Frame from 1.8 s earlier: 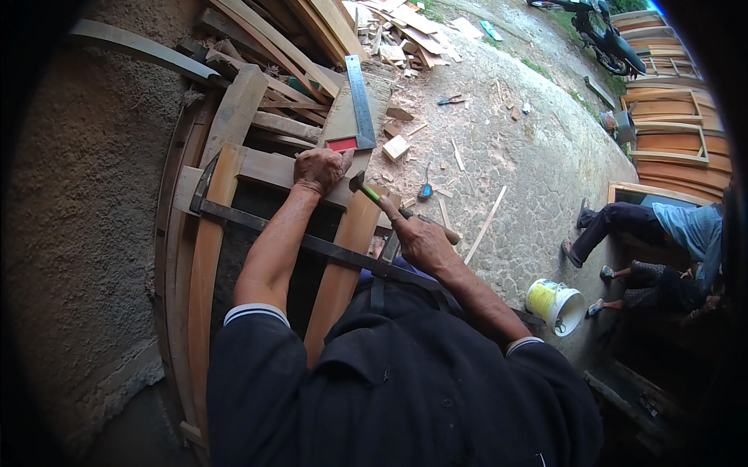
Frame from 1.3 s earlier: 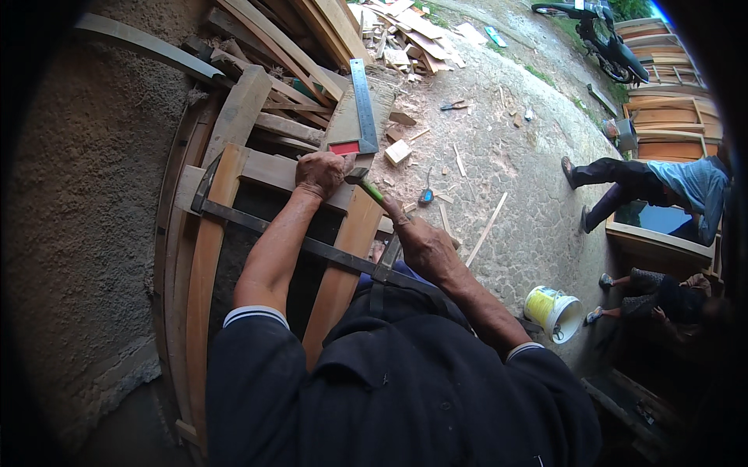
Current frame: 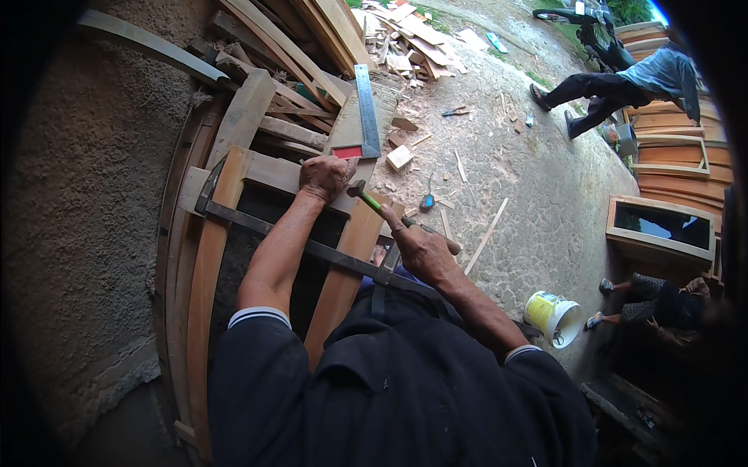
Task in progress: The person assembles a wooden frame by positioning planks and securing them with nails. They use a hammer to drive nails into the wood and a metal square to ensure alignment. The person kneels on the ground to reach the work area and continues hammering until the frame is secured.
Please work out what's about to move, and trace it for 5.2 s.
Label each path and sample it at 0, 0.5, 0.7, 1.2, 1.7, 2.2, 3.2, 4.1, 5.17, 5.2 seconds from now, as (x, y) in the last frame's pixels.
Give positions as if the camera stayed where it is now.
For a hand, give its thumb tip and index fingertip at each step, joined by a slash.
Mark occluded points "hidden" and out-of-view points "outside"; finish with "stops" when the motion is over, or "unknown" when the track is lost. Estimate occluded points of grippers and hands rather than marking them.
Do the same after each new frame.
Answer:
hammer with green and wood handle: (372, 202) (376, 205) (377, 200) (376, 206) (376, 207) (377, 204) (382, 176) (347, 176) (377, 213) (377, 213)
left hand: (355, 160)/(339, 171) (354, 159)/(339, 171) (354, 160)/(340, 171) (355, 159)/(340, 170) (355, 159)/(340, 170) (354, 157)/(339, 169) (363, 202)/(363, 187) (353, 215)/(348, 212) stops
right hand: (405, 241)/(387, 206) (405, 240)/(391, 204) (406, 241)/(391, 206) (407, 242)/(388, 209) (409, 241)/(386, 209) (408, 239)/(390, 203) (376, 223)/(380, 214) (367, 211)/(363, 204) (407, 251)/(392, 216) (407, 252)/(391, 216)

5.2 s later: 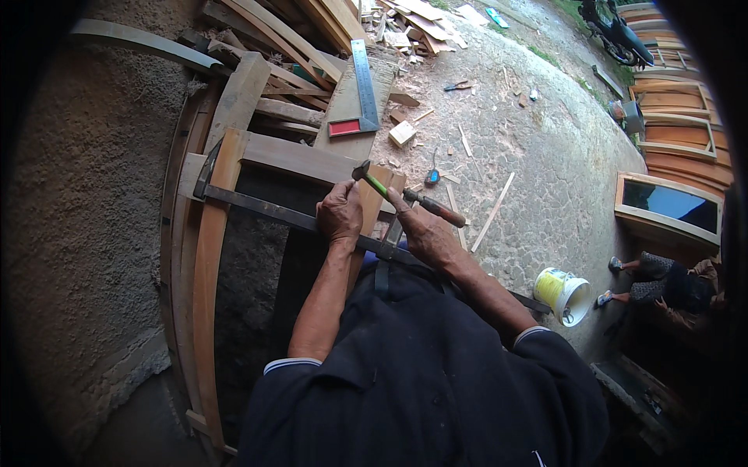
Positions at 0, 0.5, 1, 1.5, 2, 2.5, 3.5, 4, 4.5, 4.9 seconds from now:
left hand: (354, 184)/(351, 182) (353, 183)/(352, 183) (349, 180)/(348, 179) (349, 137)/(332, 148) stops

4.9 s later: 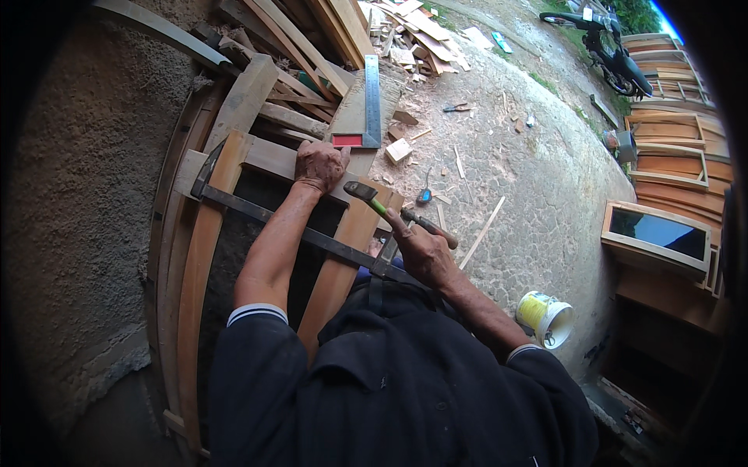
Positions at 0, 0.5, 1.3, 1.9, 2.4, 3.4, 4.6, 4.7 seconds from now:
hammer with green and wood handle: (376, 204) (379, 186) (373, 159) (375, 158) (381, 150) (354, 156) (380, 204) (380, 205)
left hand: (347, 150)/(332, 163) (334, 138)/(332, 157) (346, 188)/(345, 170) (323, 190)/(347, 183) (325, 192)/(340, 191) (361, 195)/(356, 196) (357, 199)/(352, 196) (357, 200)/(352, 197)
right hand: (405, 241)/(383, 207) (403, 231)/(389, 195) (361, 205)/(363, 200) (358, 203)/(358, 202) (366, 193)/(369, 191) (368, 196)/(367, 189) (409, 244)/(393, 207) (410, 245)/(393, 208)

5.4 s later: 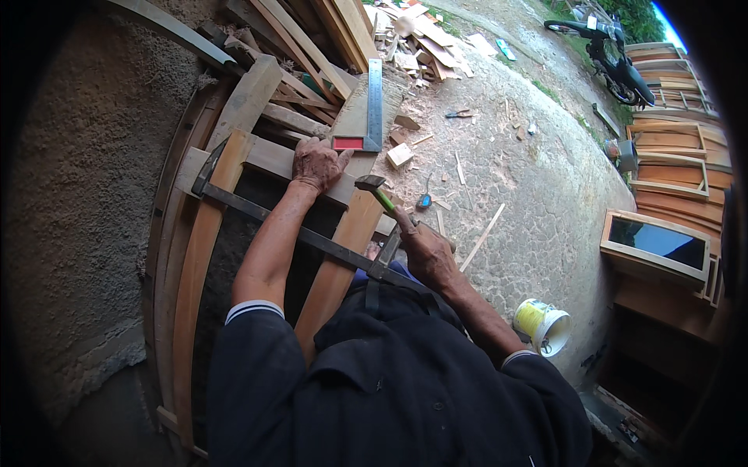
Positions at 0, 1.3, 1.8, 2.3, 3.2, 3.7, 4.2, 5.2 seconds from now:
hammer with green and wood handle: (383, 200) (378, 201) (379, 209) (384, 212) (381, 206) (386, 184) (366, 177) (311, 158)
handful of small nails: hidden hidden hidden hidden hidden hidden (323, 206) (304, 207)
left hand: (349, 150)/(332, 157) (343, 151)/(331, 159) (343, 151)/(330, 160) (344, 152)/(331, 159) (344, 151)/(331, 159) (329, 137)/(325, 146) (316, 190)/(316, 180) (277, 202)/(291, 190)
right hand: (409, 243)/(398, 207) (406, 242)/(395, 209) (405, 244)/(392, 213) (405, 244)/(392, 212) (409, 242)/(389, 210) (405, 229)/(391, 193) (380, 217)/(369, 193) (311, 204)/(314, 207)

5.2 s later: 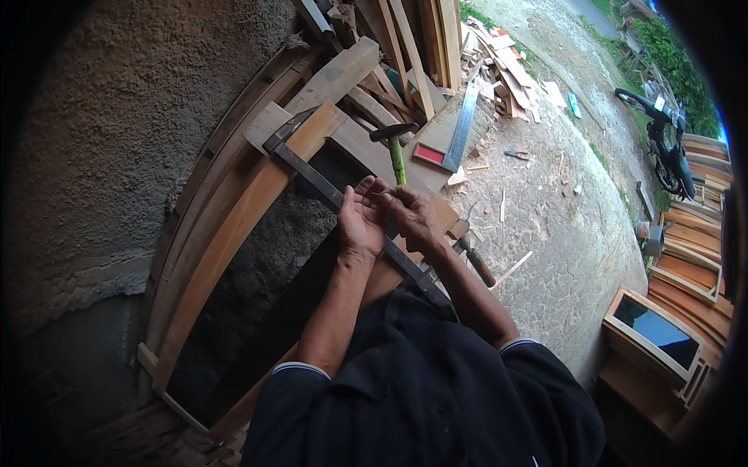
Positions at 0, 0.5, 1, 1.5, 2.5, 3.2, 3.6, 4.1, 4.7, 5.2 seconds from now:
hammer with green and wood handle: (397, 158) (365, 136) (366, 119) (385, 126) (351, 123) (356, 119) (349, 114) (354, 115) (355, 120) (353, 107)
left hand: (348, 187)/(367, 180) (355, 185)/(353, 183) (339, 143)/(338, 144) (331, 125)/(329, 125) (334, 125)/(334, 126) (314, 122)/(314, 115) (304, 124)/(304, 130) stops
right hand: (384, 201)/(385, 204) (365, 185)/(368, 182) (366, 159)/(361, 150) (386, 168)/(381, 144) (381, 163)/(366, 128) (386, 158)/(370, 125) (383, 152)/(365, 115) stops

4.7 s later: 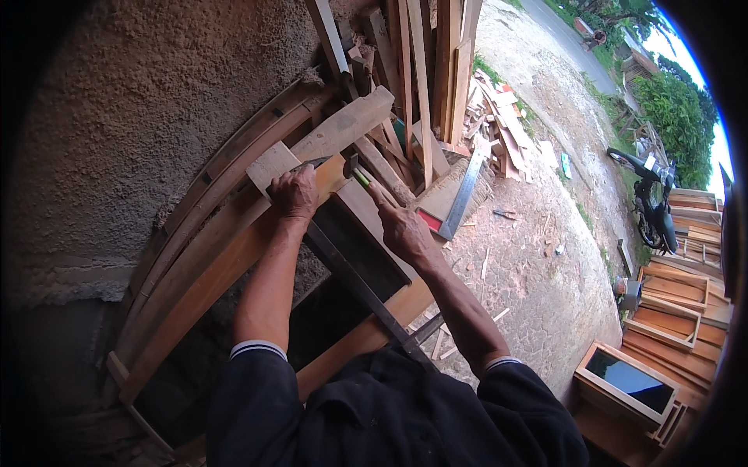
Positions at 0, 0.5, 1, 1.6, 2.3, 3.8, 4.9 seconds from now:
left hand: (307, 172)/(307, 177) (308, 173)/(307, 177) (310, 171)/(308, 175) (310, 172)/(309, 176) (309, 171)/(308, 176) (307, 171)/(308, 176) (336, 196)/(337, 183)
right hand: (388, 217)/(375, 183) (389, 214)/(376, 181) (391, 218)/(370, 186) (391, 212)/(373, 176) (391, 214)/(375, 179) (391, 218)/(373, 184) (354, 218)/(355, 204)

